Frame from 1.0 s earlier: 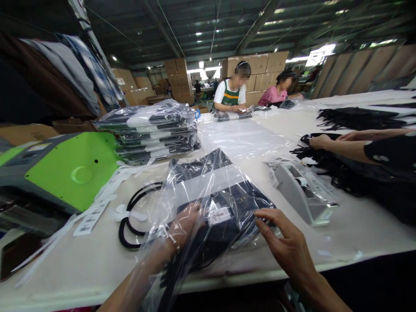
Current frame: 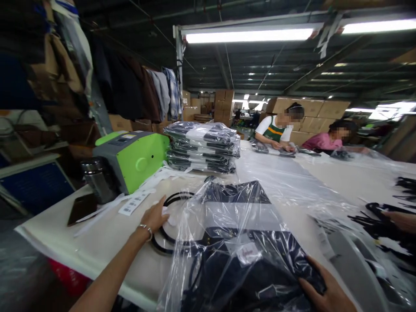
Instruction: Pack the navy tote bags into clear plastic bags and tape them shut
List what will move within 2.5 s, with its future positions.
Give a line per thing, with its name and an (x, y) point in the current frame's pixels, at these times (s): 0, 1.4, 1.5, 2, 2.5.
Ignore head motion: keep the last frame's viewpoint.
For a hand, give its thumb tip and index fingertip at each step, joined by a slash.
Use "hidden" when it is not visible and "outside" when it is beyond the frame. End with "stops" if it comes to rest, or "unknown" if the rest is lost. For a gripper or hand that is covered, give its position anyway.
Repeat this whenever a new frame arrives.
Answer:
navy tote bag with white paper band: (240, 241) hidden hidden (262, 233) (260, 234)
clear plastic bag: (231, 250) (242, 257) (244, 255) (252, 256) (253, 259)
white plastic tie strip: (165, 211) hidden hidden (198, 267) (205, 257)
right hand: (305, 274)/(307, 257) outside outside (218, 240)/(217, 234) (224, 235)/(222, 220)

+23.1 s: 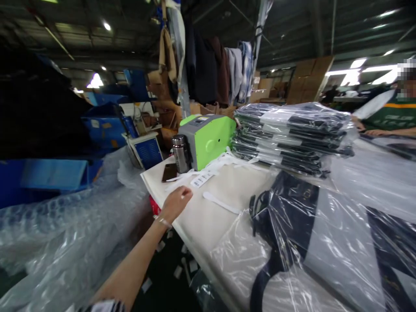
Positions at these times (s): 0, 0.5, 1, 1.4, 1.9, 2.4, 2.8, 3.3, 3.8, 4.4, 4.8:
clear plastic bag: (318, 256) (318, 256) (318, 256) (318, 256) (318, 256) (318, 256) (318, 256) (318, 256) (325, 264) (327, 257) (327, 260)
small white barcode sticker: hidden (127, 258) (127, 258) (127, 258) (126, 259) (263, 206) (280, 221) (292, 231) (310, 191) (303, 194) (301, 197)
left hand: (190, 195)/(190, 196) (199, 180)/(193, 180) (195, 176)/(192, 176) (193, 173)/(189, 173) (191, 173)/(188, 173) (193, 170)/(193, 169) (279, 222)/(271, 223) (290, 231)/(281, 232) (258, 219)/(253, 223) (257, 224)/(249, 226) (257, 224)/(249, 225)

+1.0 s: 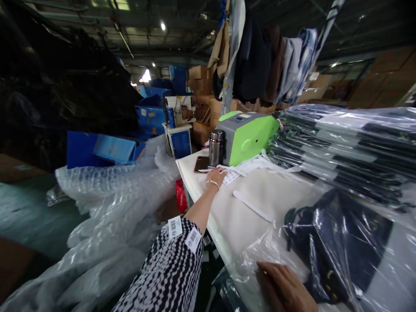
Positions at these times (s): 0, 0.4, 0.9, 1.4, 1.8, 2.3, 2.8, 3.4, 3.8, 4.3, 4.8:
clear plastic bag: (348, 260) (348, 260) (348, 260) (348, 260) (348, 260) (348, 260) outside outside outside outside outside
small white barcode sticker: (175, 227) (175, 227) (178, 227) (325, 221) (342, 245) (354, 262) (384, 223) (368, 224) (361, 227) (368, 223) (368, 223)
left hand: (227, 172)/(223, 171) (226, 169)/(221, 168) (224, 169)/(220, 167) (231, 165)/(230, 165) (340, 246)/(324, 243) (352, 261)/(336, 257) (297, 234)/(290, 236) (294, 239)/(283, 238) (294, 239)/(284, 237) (299, 240)/(286, 235) (300, 258)/(289, 249)
right hand: (263, 279)/(257, 267) (204, 219)/(200, 215) (184, 221)/(181, 220) (345, 225)/(339, 225) (370, 263)/(358, 258) (366, 273)/(367, 273) (394, 224)/(393, 232) (372, 224)/(374, 229) (358, 224)/(373, 227) (394, 241)/outside outside

